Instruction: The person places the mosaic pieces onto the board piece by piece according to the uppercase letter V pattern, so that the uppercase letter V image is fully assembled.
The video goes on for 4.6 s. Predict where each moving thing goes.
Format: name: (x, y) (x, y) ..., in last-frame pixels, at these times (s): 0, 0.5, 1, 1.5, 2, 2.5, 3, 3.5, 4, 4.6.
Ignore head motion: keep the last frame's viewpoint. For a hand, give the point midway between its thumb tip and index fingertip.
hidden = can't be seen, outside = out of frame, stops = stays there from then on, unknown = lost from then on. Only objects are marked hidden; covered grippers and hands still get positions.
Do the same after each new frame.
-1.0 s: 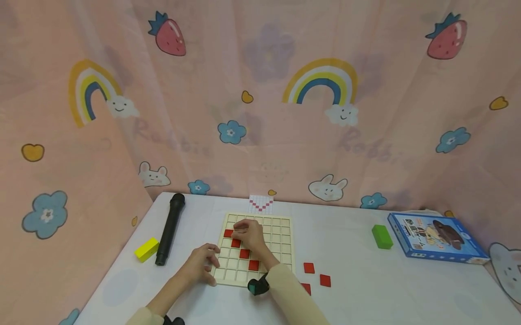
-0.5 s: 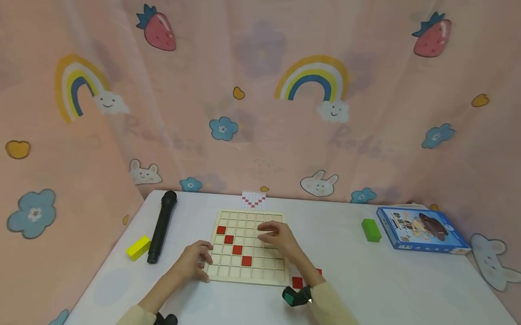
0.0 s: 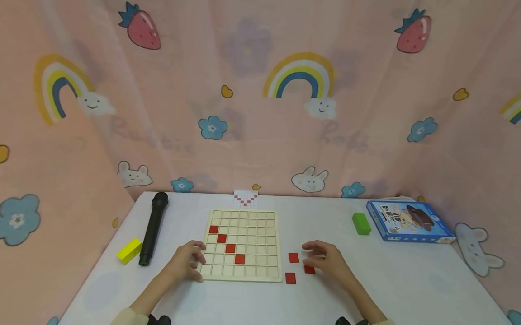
red square mosaic tile: (309, 269) (310, 267) (307, 262) (293, 254) (279, 251) (260, 248) (251, 249) stops
red square mosaic tile: (294, 257) (294, 257) (294, 257) (294, 257) (294, 257) (294, 257) (294, 257) (294, 257) (294, 254) (288, 243)
right hand: (309, 252) (317, 264) (316, 256) (303, 250) (288, 246) (269, 245) (262, 244) (298, 249) (303, 251) (297, 240)

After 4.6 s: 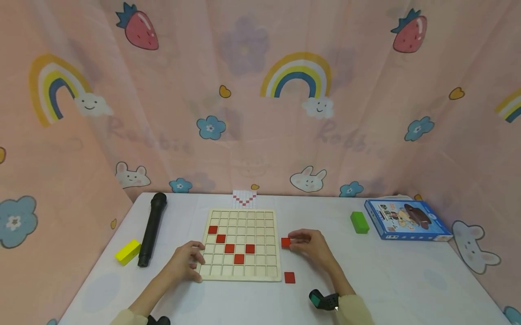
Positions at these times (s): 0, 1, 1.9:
red square mosaic tile: (287, 243) (266, 239) (260, 239)
right hand: (296, 240) (276, 235) (289, 258)

